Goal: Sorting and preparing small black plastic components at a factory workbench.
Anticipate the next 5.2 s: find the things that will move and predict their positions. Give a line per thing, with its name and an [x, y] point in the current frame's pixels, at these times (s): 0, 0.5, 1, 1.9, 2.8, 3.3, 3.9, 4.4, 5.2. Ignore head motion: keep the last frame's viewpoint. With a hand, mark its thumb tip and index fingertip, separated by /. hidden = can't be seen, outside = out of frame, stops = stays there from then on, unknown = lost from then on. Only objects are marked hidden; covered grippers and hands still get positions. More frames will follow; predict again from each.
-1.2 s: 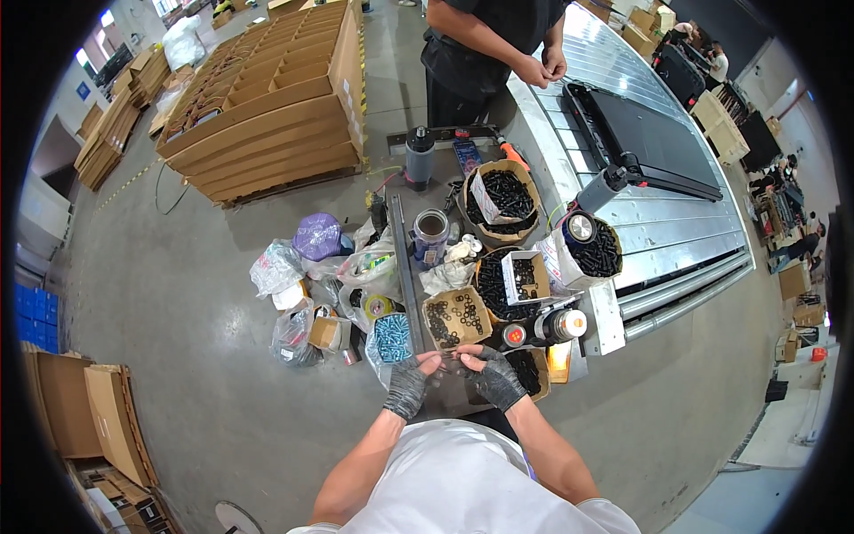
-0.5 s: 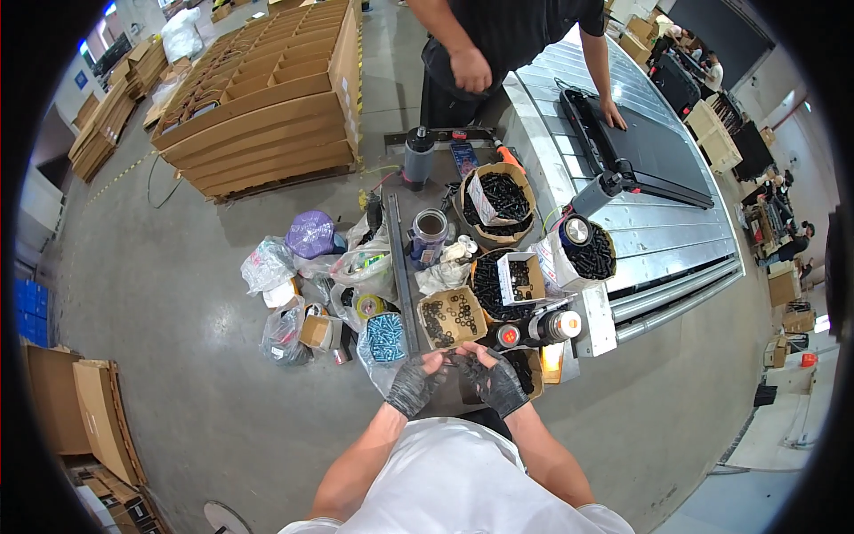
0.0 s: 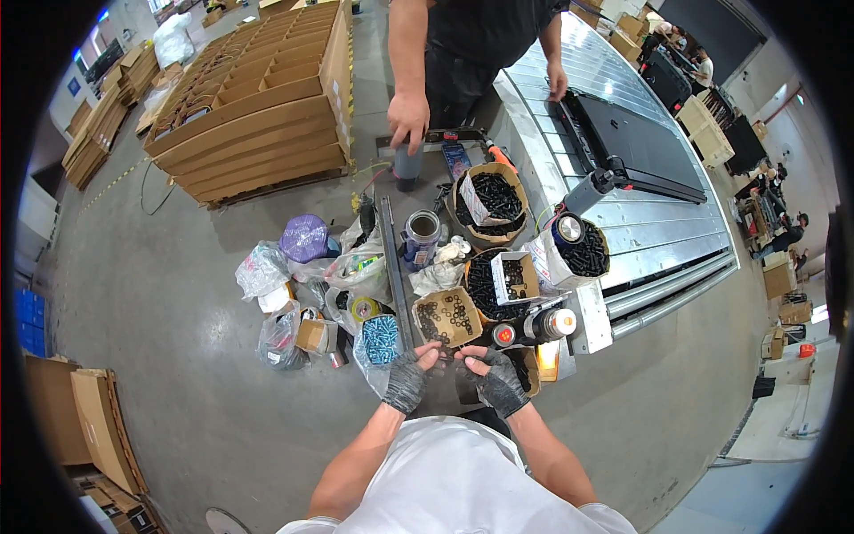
small black bolt with washer: [454, 354] [452, 352] [455, 352] [465, 362] [466, 365] [462, 367] [452, 356] [436, 346] [483, 391]
left hand: [435, 352]/[440, 344] [440, 351]/[444, 343] [435, 352]/[443, 346] [456, 366]/[462, 364] [446, 361]/[456, 356] [453, 364]/[460, 357] [423, 352]/[431, 351] [427, 350]/[434, 342] [482, 406]/[490, 405]
right hand: [470, 363]/[463, 352] [463, 359]/[460, 355] [481, 359]/[469, 350] [476, 365]/[470, 360] [480, 374]/[475, 368] [470, 378]/[472, 372] [461, 354]/[456, 350] [449, 343]/[451, 332] [486, 407]/[488, 401]

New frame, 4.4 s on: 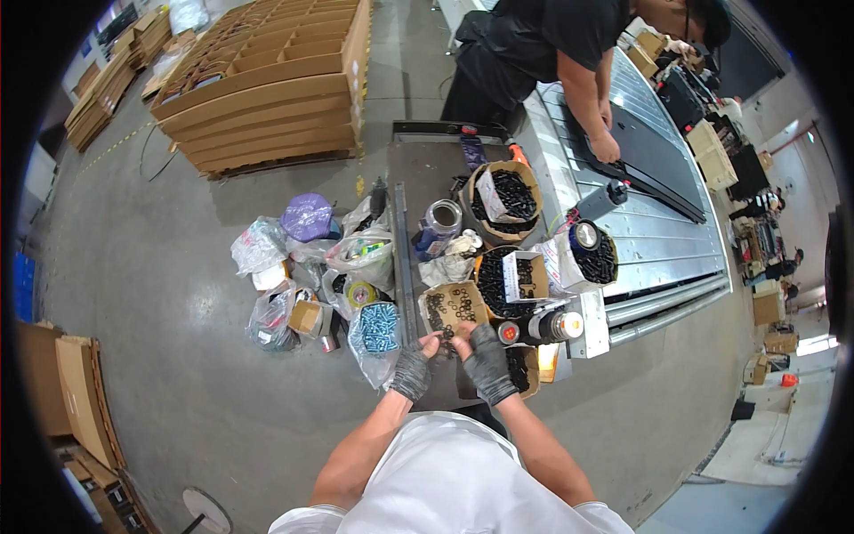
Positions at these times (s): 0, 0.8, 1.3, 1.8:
small black bolt with washer: [448, 338] [489, 388] [511, 414] [511, 376]
left hand: [438, 341]/[445, 334] [486, 402]/[493, 401] [507, 417]/[507, 412] [484, 401]/[481, 395]
right hand: [463, 336]/[465, 325] [491, 403]/[493, 397] [515, 421]/[517, 414] [518, 372]/[522, 370]

